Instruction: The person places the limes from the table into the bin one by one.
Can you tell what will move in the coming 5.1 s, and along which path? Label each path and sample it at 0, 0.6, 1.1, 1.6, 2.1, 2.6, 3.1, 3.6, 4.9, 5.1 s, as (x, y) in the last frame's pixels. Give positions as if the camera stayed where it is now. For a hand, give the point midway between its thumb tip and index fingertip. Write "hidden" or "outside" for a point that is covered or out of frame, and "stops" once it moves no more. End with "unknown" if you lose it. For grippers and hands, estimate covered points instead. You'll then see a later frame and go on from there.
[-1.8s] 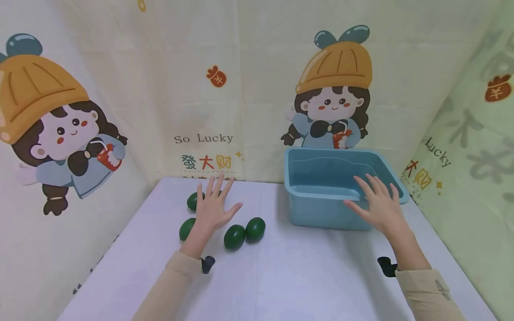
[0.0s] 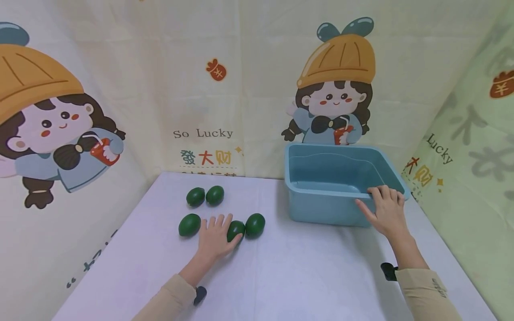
green lime: (235, 233) (235, 233) (235, 233) (235, 233) (235, 232) (235, 232) (235, 230) (234, 226) (242, 204) (245, 200)
left hand: (234, 227) (233, 232) (232, 235) (230, 238) (230, 237) (231, 237) (230, 235) (230, 231) (239, 208) (241, 205)

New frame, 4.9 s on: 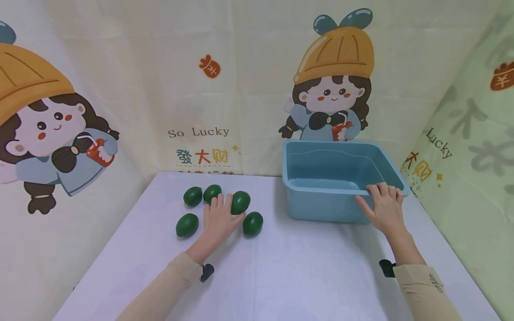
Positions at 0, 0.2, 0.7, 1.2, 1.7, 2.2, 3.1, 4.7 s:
green lime: (239, 202) (242, 199) (249, 193) (255, 185) (263, 177) (271, 171) (286, 167) (305, 165)
left hand: (236, 207) (238, 203) (246, 197) (252, 188) (260, 181) (267, 175) (284, 171) (303, 166)

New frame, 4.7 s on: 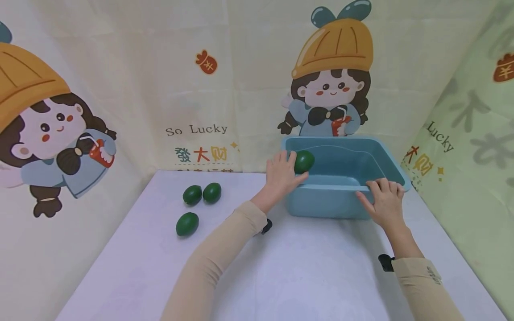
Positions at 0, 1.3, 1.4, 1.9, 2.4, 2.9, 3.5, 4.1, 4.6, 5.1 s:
green lime: (304, 161) (307, 159) (308, 159) (307, 160) (357, 184) stops
left hand: (302, 163) (306, 160) (307, 161) (307, 161) (306, 161) (303, 160) (296, 161) (292, 165) (287, 170) (283, 173)

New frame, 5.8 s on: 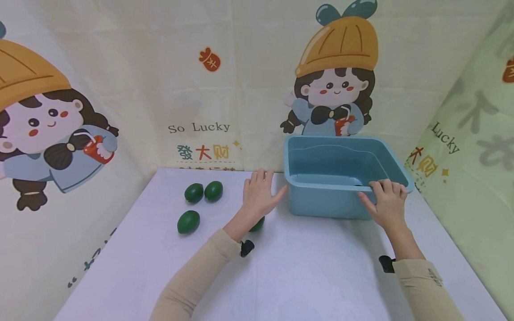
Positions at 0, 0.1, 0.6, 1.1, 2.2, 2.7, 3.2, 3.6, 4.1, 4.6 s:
left hand: (279, 181) (279, 181) (273, 189) (264, 198) (253, 212) (252, 217) (250, 220) (250, 223) stops

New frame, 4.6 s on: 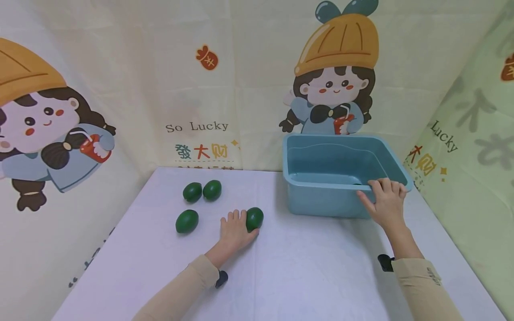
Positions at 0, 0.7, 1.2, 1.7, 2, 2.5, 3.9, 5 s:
green lime: (254, 219) (254, 219) (255, 219) (255, 218) (256, 217) (256, 214) (258, 197) (264, 185)
left hand: (250, 225) (251, 225) (252, 225) (252, 224) (252, 224) (253, 221) (255, 204) (261, 192)

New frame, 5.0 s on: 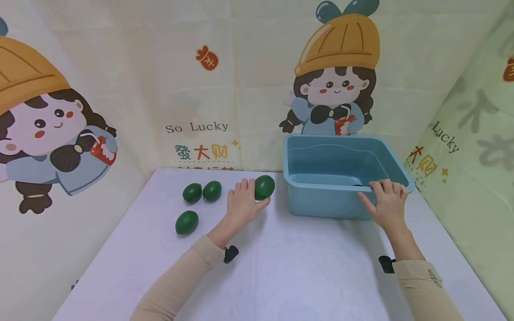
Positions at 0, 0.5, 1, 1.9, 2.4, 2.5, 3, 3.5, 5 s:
green lime: (263, 187) (268, 183) (273, 176) (279, 169) (286, 167) (287, 167) (292, 166) (298, 165) (306, 161)
left hand: (261, 193) (265, 188) (271, 182) (277, 175) (284, 173) (286, 173) (290, 172) (295, 171) (305, 164)

